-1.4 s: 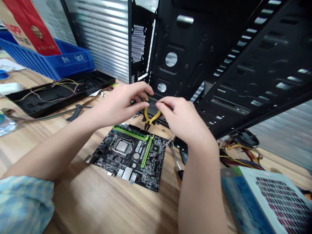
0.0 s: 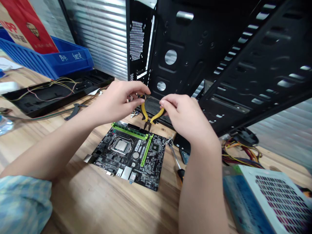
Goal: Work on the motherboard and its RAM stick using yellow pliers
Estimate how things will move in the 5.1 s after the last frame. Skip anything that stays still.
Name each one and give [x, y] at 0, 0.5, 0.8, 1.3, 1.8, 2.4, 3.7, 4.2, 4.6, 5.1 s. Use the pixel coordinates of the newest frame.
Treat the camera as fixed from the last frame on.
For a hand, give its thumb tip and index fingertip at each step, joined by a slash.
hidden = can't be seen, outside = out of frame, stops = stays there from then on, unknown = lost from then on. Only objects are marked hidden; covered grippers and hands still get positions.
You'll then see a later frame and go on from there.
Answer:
left hand: [145, 101]/[150, 96] [147, 101]/[150, 96] [147, 101]/[150, 95] [147, 101]/[150, 95] [147, 102]/[150, 96] [144, 101]/[148, 97] [142, 102]/[144, 99] [138, 100]/[141, 99] [136, 100]/[140, 99] [140, 100]/[143, 99]
right hand: [162, 102]/[158, 110] [162, 102]/[158, 110] [162, 102]/[158, 110] [162, 102]/[158, 111] [163, 102]/[158, 111] [164, 105]/[159, 112] [161, 107]/[156, 110] [161, 106]/[156, 108] [162, 106]/[156, 109] [160, 104]/[153, 106]

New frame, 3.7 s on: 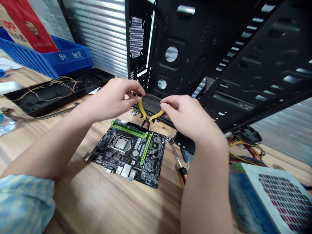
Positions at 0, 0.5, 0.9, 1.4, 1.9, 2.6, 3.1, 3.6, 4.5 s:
left hand: [143, 100]/[145, 97] [138, 98]/[141, 97] [136, 98]/[141, 97] [140, 98]/[143, 97] [135, 98]/[139, 97] [140, 99]/[141, 98] [141, 99]/[143, 98] [145, 102]/[147, 98] [139, 101]/[140, 98]

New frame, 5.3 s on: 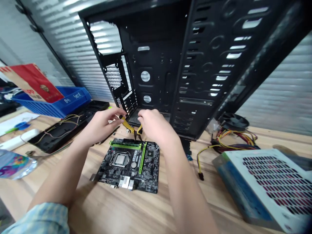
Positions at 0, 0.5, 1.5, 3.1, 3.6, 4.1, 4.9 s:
yellow-handled pliers: [135, 131] [135, 130] [102, 135] [230, 135] [211, 126] hidden [114, 135]
left hand: [125, 120]/[126, 115] [126, 119]/[126, 113] [104, 110]/[107, 99] unknown
right hand: [140, 119]/[138, 122] [144, 121]/[139, 123] [107, 94]/[112, 107] unknown

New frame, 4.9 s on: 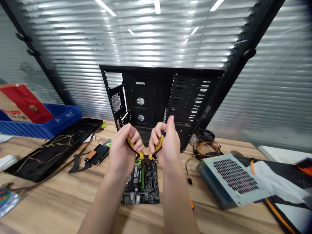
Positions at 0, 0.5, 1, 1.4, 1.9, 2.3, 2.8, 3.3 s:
yellow-handled pliers: [146, 156] [143, 150] [141, 148] [143, 150] [132, 152] [128, 155] stops
left hand: [135, 123]/[131, 139] [129, 123]/[121, 148] [130, 125]/[120, 150] [134, 124]/[130, 148] [137, 133]/[134, 158] [136, 136]/[135, 161] stops
right hand: [169, 114]/[158, 138] [157, 118]/[160, 145] [159, 119]/[161, 145] [154, 120]/[158, 143] [143, 132]/[148, 156] [143, 134]/[148, 159] [143, 136]/[149, 160] [143, 137]/[150, 159]

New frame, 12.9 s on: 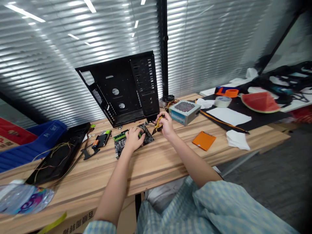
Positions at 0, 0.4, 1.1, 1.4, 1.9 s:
left hand: [144, 134]/[144, 133] [143, 138]/[145, 136] [154, 135]/[152, 128] [152, 134]/[152, 130] [151, 132]/[150, 130]
right hand: [160, 121]/[160, 116] [158, 124]/[159, 119] [149, 124]/[156, 120] [147, 126]/[154, 122] [147, 126]/[155, 119]

